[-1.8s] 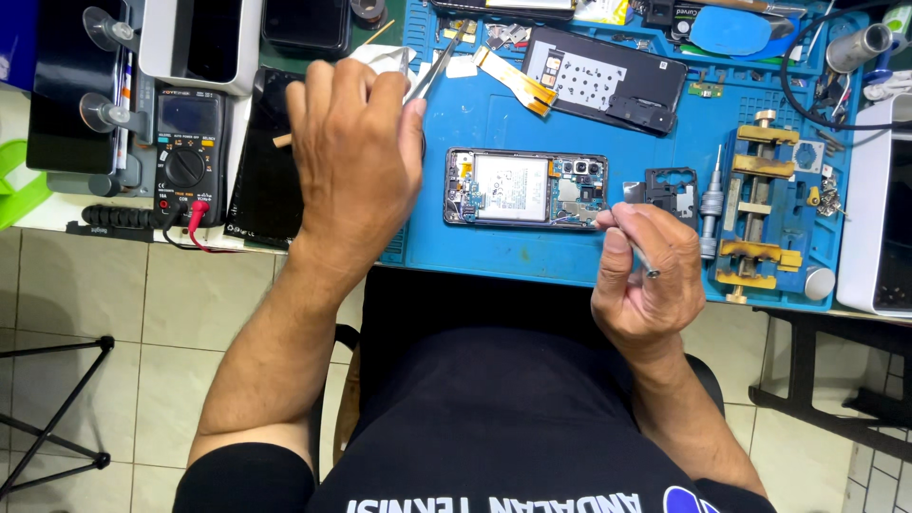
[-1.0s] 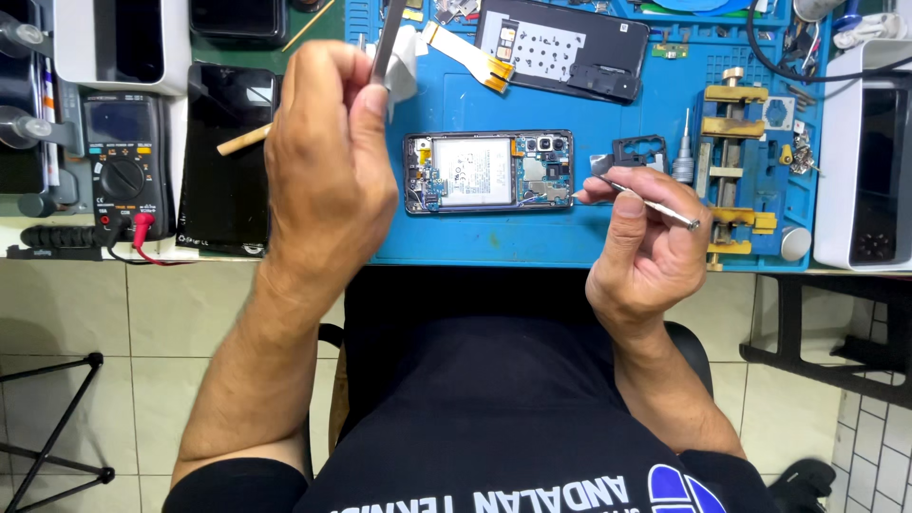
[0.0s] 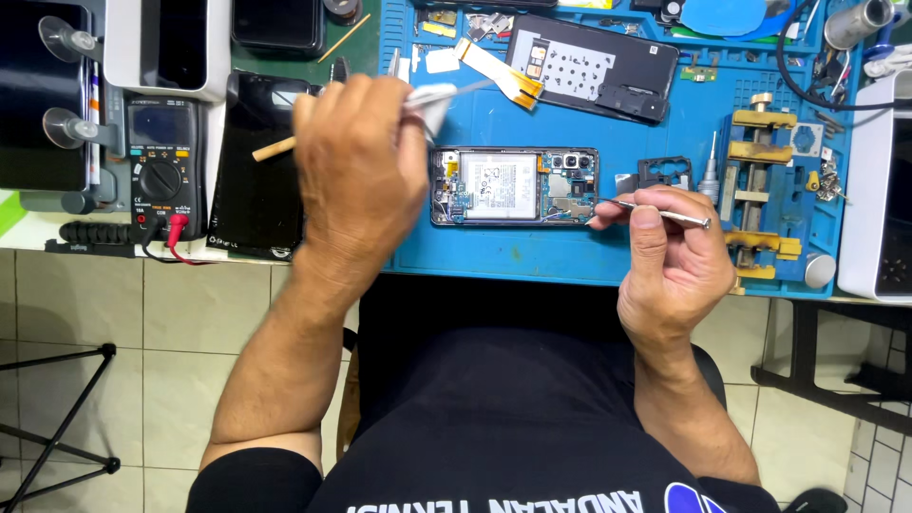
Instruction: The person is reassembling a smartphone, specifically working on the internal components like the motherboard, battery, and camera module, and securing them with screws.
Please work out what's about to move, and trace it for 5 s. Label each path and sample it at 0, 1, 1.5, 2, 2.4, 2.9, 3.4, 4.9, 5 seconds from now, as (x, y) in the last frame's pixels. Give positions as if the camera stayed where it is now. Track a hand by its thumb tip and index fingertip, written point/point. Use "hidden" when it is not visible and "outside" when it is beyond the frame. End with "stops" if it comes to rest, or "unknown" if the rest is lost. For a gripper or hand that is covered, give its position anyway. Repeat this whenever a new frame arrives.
metal tweezers: (435, 95) (345, 218) (492, 226) (500, 224) (508, 224) (506, 222) (508, 222) (544, 289) (545, 290)
thin silver screwdriver: (656, 211) (645, 214) (641, 213) (633, 215) (622, 213) stops
white wiping cloth: (430, 108) (371, 72) stops
left hand: (411, 109)/(407, 115) (395, 201)/(386, 188) (534, 223)/(528, 210) (538, 220)/(536, 208) (546, 223)/(541, 210) (545, 220)/(540, 207) (547, 219)/(542, 207) (567, 257)/(564, 247) (568, 257)/(564, 247)
right hand: (646, 208)/(641, 201) (628, 210)/(635, 203) (626, 207)/(637, 205) (619, 207)/(627, 207) (613, 209)/(622, 206) stops

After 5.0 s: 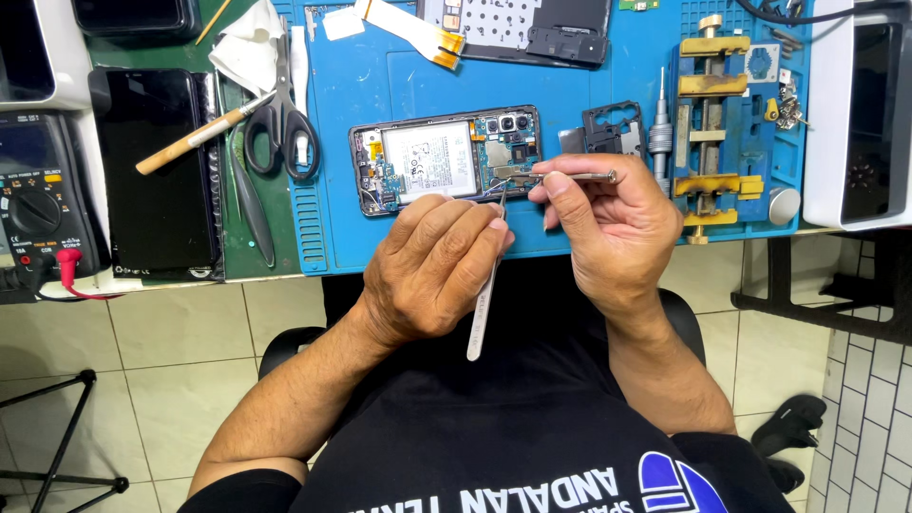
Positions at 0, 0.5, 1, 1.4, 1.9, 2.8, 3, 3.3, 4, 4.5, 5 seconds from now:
metal tweezers: (487, 278) (480, 275) (461, 244) (456, 240) stops
left hand: (508, 237)/(502, 228) (504, 236)/(496, 225) (496, 216)/(490, 200) stops

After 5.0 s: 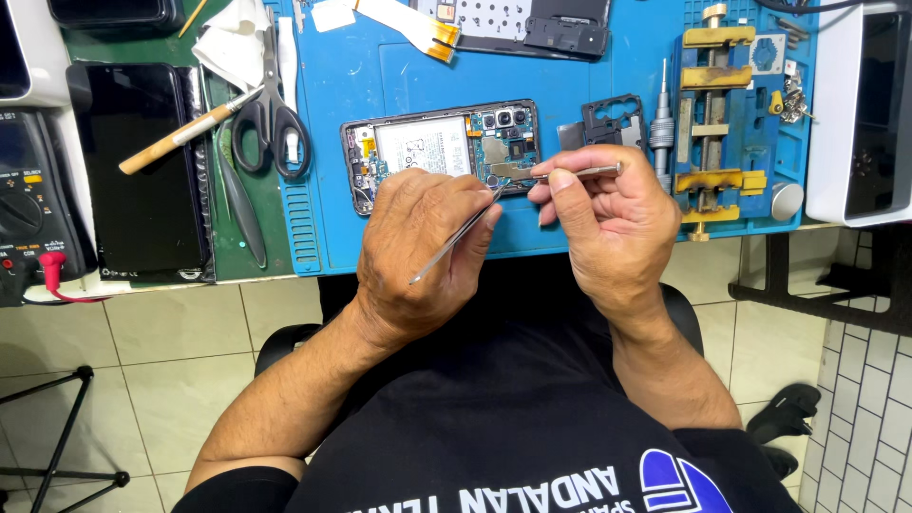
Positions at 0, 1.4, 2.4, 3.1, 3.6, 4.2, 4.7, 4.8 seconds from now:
metal tweezers: (456, 237) (454, 234) (447, 224) (404, 211) (474, 196) stops
thin silver screwdriver: (570, 172) (572, 167) (568, 170) (626, 170) hidden hidden (571, 151) (577, 114)
left hand: (494, 209)/(488, 199) (494, 206)/(487, 192) (490, 194)/(488, 191) (451, 188)/(455, 177) (442, 154)/(489, 144) (453, 157)/(490, 147) (448, 164)/(488, 144) (450, 164)/(490, 144)
right hand: (557, 168)/(562, 166) (558, 160)/(561, 162) (559, 160)/(560, 164) (628, 159)/(604, 146) (562, 140)/(533, 130) (560, 143)/(527, 129) (552, 131)/(535, 108) (538, 111)/(540, 94)

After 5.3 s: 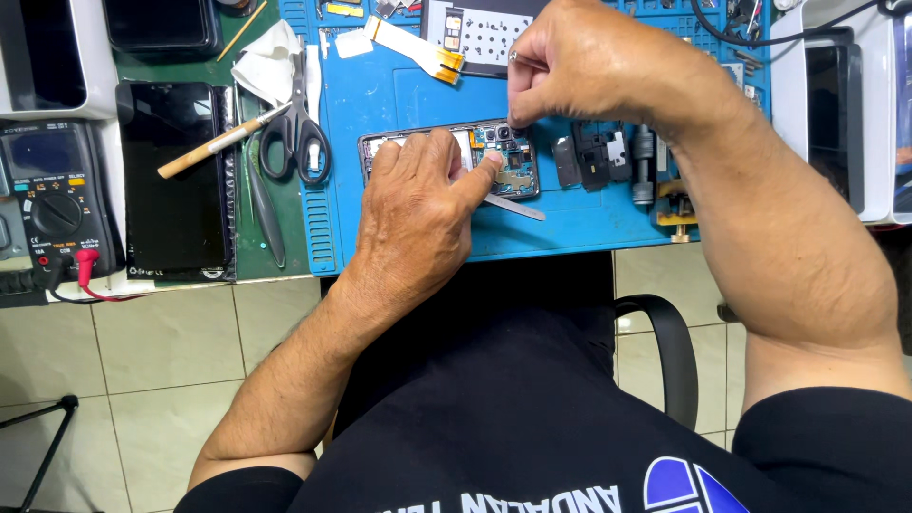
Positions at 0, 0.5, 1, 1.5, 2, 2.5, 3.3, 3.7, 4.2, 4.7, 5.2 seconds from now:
metal tweezers: (482, 197) (479, 193) (483, 195) (481, 194) (478, 195) (482, 194) (482, 189) (471, 194) (473, 189) (388, 223) (397, 194)
thin silver screwdriver: (514, 68) (514, 67) (555, 84) (549, 83) (573, 111) (562, 181) (552, 189) (563, 202) (555, 221) stops
left hand: (458, 174)/(491, 154) (461, 171)/(491, 154) (461, 173)/(490, 154) (459, 175)/(491, 155) (452, 176)/(490, 154) (454, 175)/(490, 153) (452, 175)/(490, 155) (445, 173)/(489, 152) (441, 181)/(479, 141) (415, 233)/(439, 205) (436, 193)/(437, 175)
right hand: (514, 125)/(523, 119) (520, 122)/(523, 119) (528, 137)/(538, 137) (528, 138)/(538, 138) (546, 139)/(540, 144) (554, 173)/(522, 158) (553, 163)/(531, 153) (557, 170)/(524, 163) (538, 187)/(514, 176) (539, 197)/(515, 174) (532, 195)/(513, 173)

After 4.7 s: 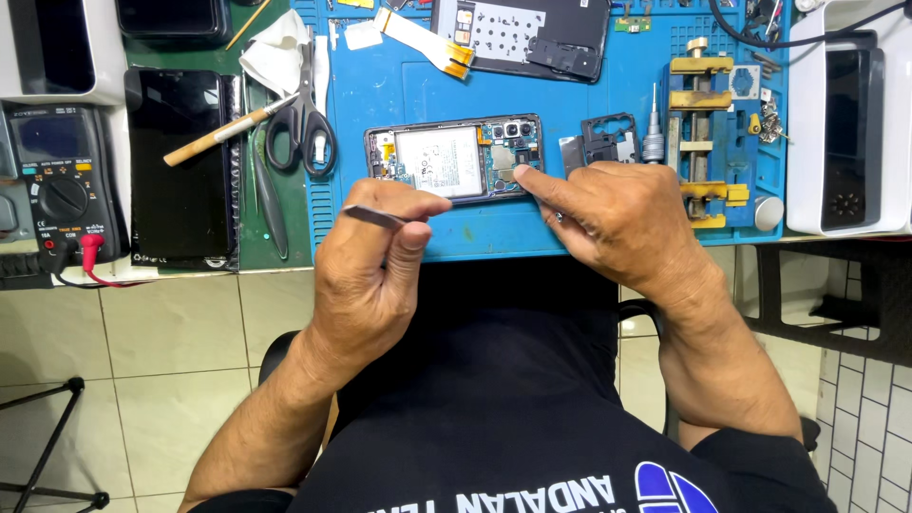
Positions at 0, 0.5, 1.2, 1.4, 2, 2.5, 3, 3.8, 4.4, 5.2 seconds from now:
metal tweezers: (390, 221) (402, 190) (420, 191) (418, 195) (411, 197) (350, 136) (356, 159) stops
thin silver screwdriver: (566, 218) (566, 220) (610, 160) (592, 151) (570, 157) (581, 175) (541, 229) stops
left hand: (420, 231)/(445, 203) (442, 191)/(444, 173) (453, 192)/(447, 169) (450, 196)/(444, 176) (445, 194)/(441, 178) (352, 162)/(342, 188) (426, 192)/(463, 159) (465, 185)/(500, 160) (456, 175)/(503, 155) (452, 179)/(510, 154)
right hand: (547, 198)/(523, 174) (540, 196)/(521, 173) (616, 164)/(576, 137) (578, 153)/(583, 139) (560, 157)/(567, 150) (581, 182)/(570, 162) (551, 231)/(536, 213) (561, 186)/(526, 169) (570, 183)/(521, 166) (719, 163)/(725, 128)

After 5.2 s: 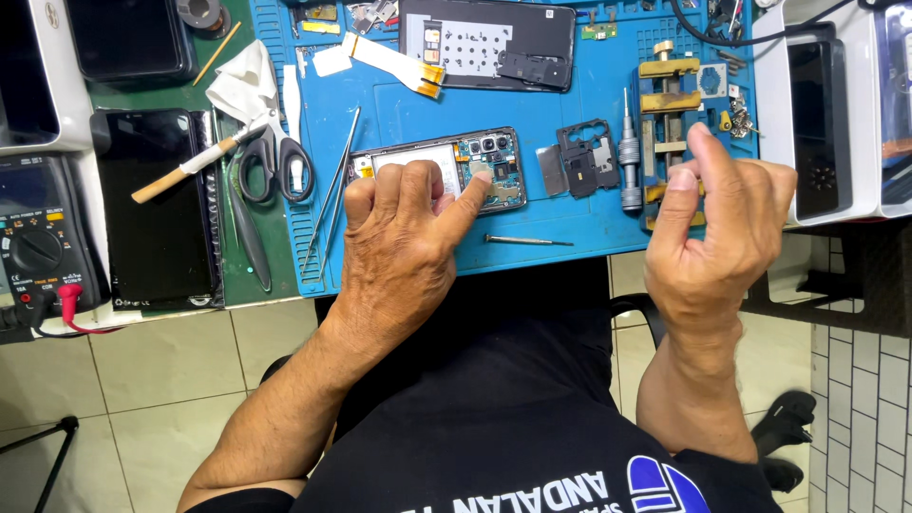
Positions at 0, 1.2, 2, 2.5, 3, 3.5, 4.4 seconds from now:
thick gray precision screwdriver: (628, 152) (628, 152) (628, 152) (619, 133) (615, 130) (669, 95) (593, 88)
left hand: (430, 199)/(485, 171) (506, 237)/(481, 179) (513, 241)/(481, 183) (510, 236)/(477, 182) (504, 237)/(476, 180) stops
right hand: (691, 167)/(693, 132) (658, 155)/(647, 141) (636, 156)/(643, 161) (614, 136)/(634, 139) (606, 136)/(631, 143) (665, 105)/(685, 107) (570, 93)/(569, 65)

